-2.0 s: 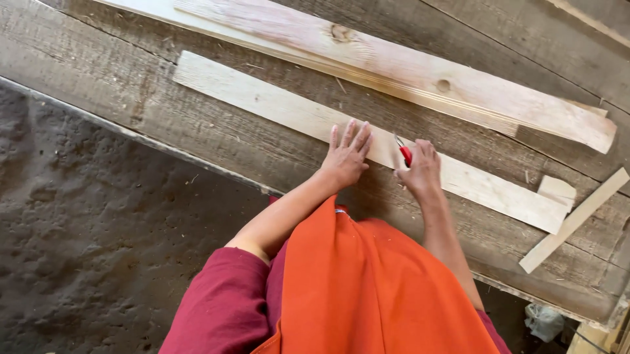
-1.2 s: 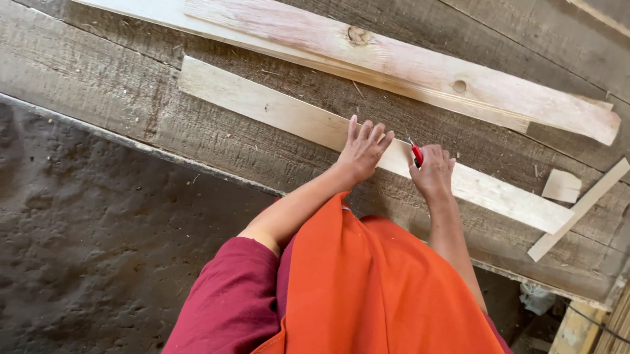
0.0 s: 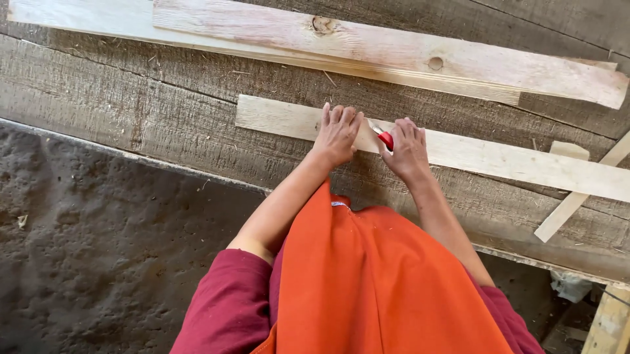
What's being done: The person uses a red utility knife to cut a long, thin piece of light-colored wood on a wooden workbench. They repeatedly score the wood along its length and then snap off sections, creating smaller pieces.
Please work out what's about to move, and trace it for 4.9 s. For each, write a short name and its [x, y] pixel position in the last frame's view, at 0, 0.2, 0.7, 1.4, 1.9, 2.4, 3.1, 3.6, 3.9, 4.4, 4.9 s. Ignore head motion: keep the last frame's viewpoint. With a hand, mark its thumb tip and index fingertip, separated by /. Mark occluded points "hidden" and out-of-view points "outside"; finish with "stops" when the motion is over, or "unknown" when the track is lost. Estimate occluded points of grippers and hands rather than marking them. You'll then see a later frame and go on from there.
red utility knife: [385, 139] [408, 132] [394, 134] [368, 144] [377, 132] [368, 123] [341, 160] stops
pale wood strip with a tiny knot: [433, 148] [438, 155] [483, 147] [473, 150] [459, 148] [414, 139] [406, 135] [381, 121] [374, 109] [374, 116] [362, 115]
left hand: [353, 150]/[359, 115] [362, 146]/[370, 126] [354, 125]/[362, 121] [298, 124]/[294, 109] [299, 119]/[302, 114] [247, 96]/[247, 81] [296, 118]/[301, 107] [358, 127]/[358, 126] [340, 105]/[350, 118] [348, 110]/[351, 112] [343, 120]/[346, 120]
right hand: [377, 146]/[390, 139] [400, 138]/[406, 140] [397, 139]/[396, 141] [361, 152]/[368, 146] [364, 144]/[374, 138] [363, 132]/[371, 127] [383, 143]/[377, 108] [358, 108]/[352, 102] [382, 145]/[397, 91] [368, 154]/[394, 110] [405, 138]/[407, 124]

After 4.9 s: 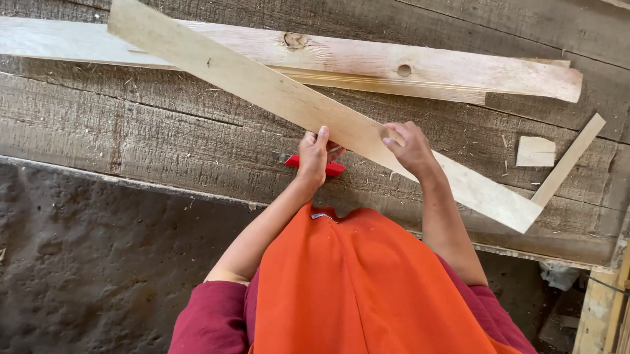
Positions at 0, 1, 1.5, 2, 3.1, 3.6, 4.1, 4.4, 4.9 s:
red utility knife: [324, 166] [324, 166] [324, 166] [324, 166] [323, 165] [335, 130] [394, 49] [398, 37] [426, 20]
pale wood strip with a tiny knot: [340, 124] [320, 96] [368, 84] [385, 61] hidden [437, 15] [437, 15] [437, 15] outside
left hand: [323, 130]/[326, 129] [303, 102]/[306, 102] [335, 86]/[336, 94] [359, 61]/[359, 71] [329, 87]/[333, 81] [322, 86]/[327, 79] [339, 55]/[336, 48] [339, 38]/[336, 21] outside
right hand: [384, 144]/[385, 130] [374, 134]/[372, 146] [409, 98]/[406, 94] [415, 63]/[418, 63] [328, 173]/[333, 157] [346, 145]/[346, 135] [394, 64]/[397, 54] [398, 56]/[404, 45] [422, 33]/[428, 23]

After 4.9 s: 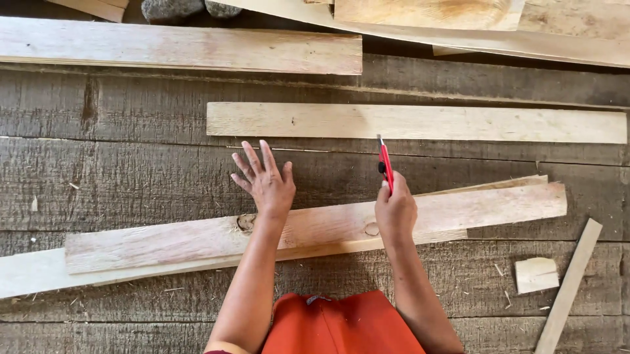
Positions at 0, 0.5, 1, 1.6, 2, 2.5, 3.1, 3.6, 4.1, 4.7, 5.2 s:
red utility knife: [386, 165] [407, 164] [418, 158] [430, 160] [426, 160] [452, 165] [468, 158] [472, 163] [471, 168] [438, 155] [425, 166]
pale wood strip with a tiny knot: [415, 122] [420, 120] [426, 114] [436, 114] [431, 114] [437, 114] [434, 115] [434, 114] [429, 130] [430, 133] [430, 120]
left hand: [288, 164]/[262, 142] [329, 154]/[317, 130] [345, 144]/[329, 123] [365, 149]/[350, 122] [361, 150]/[352, 125] [365, 151]/[354, 125] [365, 151]/[353, 124] [354, 144]/[354, 132] [351, 143]/[355, 136] [353, 150]/[352, 134] [356, 135]/[352, 120]
right hand: [384, 187]/[389, 174] [404, 179]/[410, 171] [413, 173]/[418, 166] [423, 175]/[429, 166] [422, 175]/[428, 166] [440, 182]/[446, 174] [457, 170]/[461, 167] [468, 171]/[467, 167] [461, 176]/[466, 172] [429, 169]/[433, 164] [421, 181]/[424, 175]

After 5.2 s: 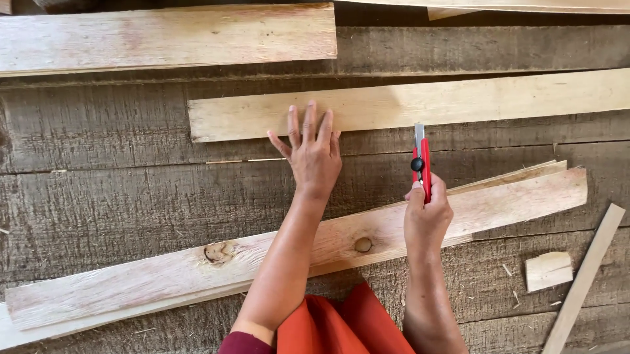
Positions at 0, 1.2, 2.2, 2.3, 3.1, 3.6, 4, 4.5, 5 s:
red utility knife: [421, 164] [449, 136] [466, 143] [465, 142] [475, 151] [483, 145] [476, 142] [476, 141] [493, 158]
left hand: [337, 132]/[331, 114] [330, 141]/[315, 115] [322, 143]/[311, 120] [323, 144]/[312, 120] [325, 144]/[312, 121] [327, 145]/[315, 120] stops
right hand: [417, 187]/[420, 177] [441, 157]/[449, 145] [455, 162]/[464, 154] [454, 161]/[462, 154] [465, 171]/[469, 161] [470, 164]/[475, 156] [465, 160]/[472, 152] [465, 158]/[470, 150] [495, 168]/[494, 163]

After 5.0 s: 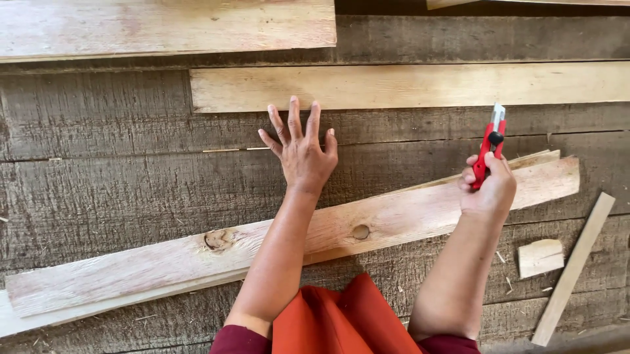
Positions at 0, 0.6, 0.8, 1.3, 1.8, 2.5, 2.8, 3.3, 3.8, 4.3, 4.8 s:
red utility knife: [490, 147] [395, 229] [377, 256] [358, 292] [304, 302] [267, 309] [246, 302] [232, 319] [219, 301] [271, 283] [283, 266]
pale wood strip with a tiny knot: [425, 86] [444, 73] stops
pinkish wood strip with two knots: [307, 230] [309, 232] [315, 233] [310, 299] [279, 308] [271, 299] [248, 287] [231, 294] [232, 264] [214, 257] [214, 257]
long cream wood strip with a stained edge: [177, 284] [177, 284] [177, 284] [177, 284] [177, 284] [206, 271] [196, 259] [198, 247] [166, 243] [163, 283] [239, 276]
left hand: [331, 134]/[317, 104] [332, 256]/[319, 205] [315, 256]/[304, 216] [292, 321]/[295, 282] [266, 352]/[255, 306] [193, 332]/[182, 302] [189, 298]/[170, 263] [201, 277]/[180, 243] [164, 255]/[140, 246] [169, 268]/[169, 268] [225, 292]/[234, 272]
right hand: [492, 156]/[491, 151] [379, 242]/[382, 239] [366, 274]/[368, 268] [351, 298]/[367, 300] [311, 317]/[317, 300] [282, 318]/[278, 302] [261, 307]/[255, 293] [247, 312]/[241, 305] [236, 294]/[233, 294] [261, 283]/[271, 289] [282, 275]/[290, 274]

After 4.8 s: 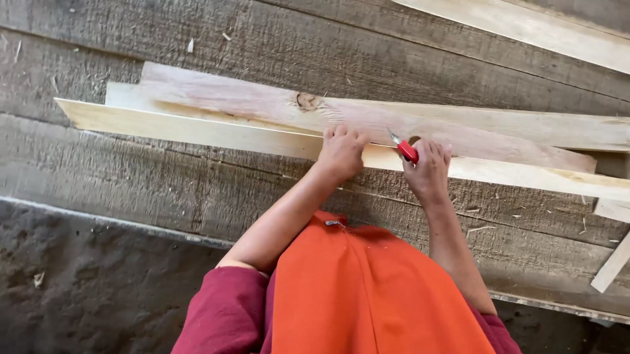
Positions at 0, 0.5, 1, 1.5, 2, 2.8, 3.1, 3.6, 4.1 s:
red utility knife: [406, 149] [397, 171] [408, 196] [456, 222] [466, 211] [494, 200] [478, 208] [461, 209] [461, 213]
long cream wood strip with a stained edge: [359, 154] [309, 164] [322, 173] [352, 186] [366, 189] [375, 211] [352, 219] [333, 214] [350, 221]
left hand: [357, 154]/[366, 142] [362, 184]/[365, 149] [368, 182]/[374, 154] [410, 200]/[425, 169] [395, 192]/[402, 177] [429, 220]/[431, 213] [399, 222]/[407, 204] [370, 204]/[373, 197] [397, 215]/[414, 210]
right hand: [401, 159]/[412, 156] [396, 178]/[404, 179] [409, 203]/[417, 204] [456, 231]/[465, 230] [463, 222]/[474, 221] [496, 220]/[502, 214] [478, 226]/[487, 218] [460, 227]/[472, 216] [466, 228]/[474, 220]

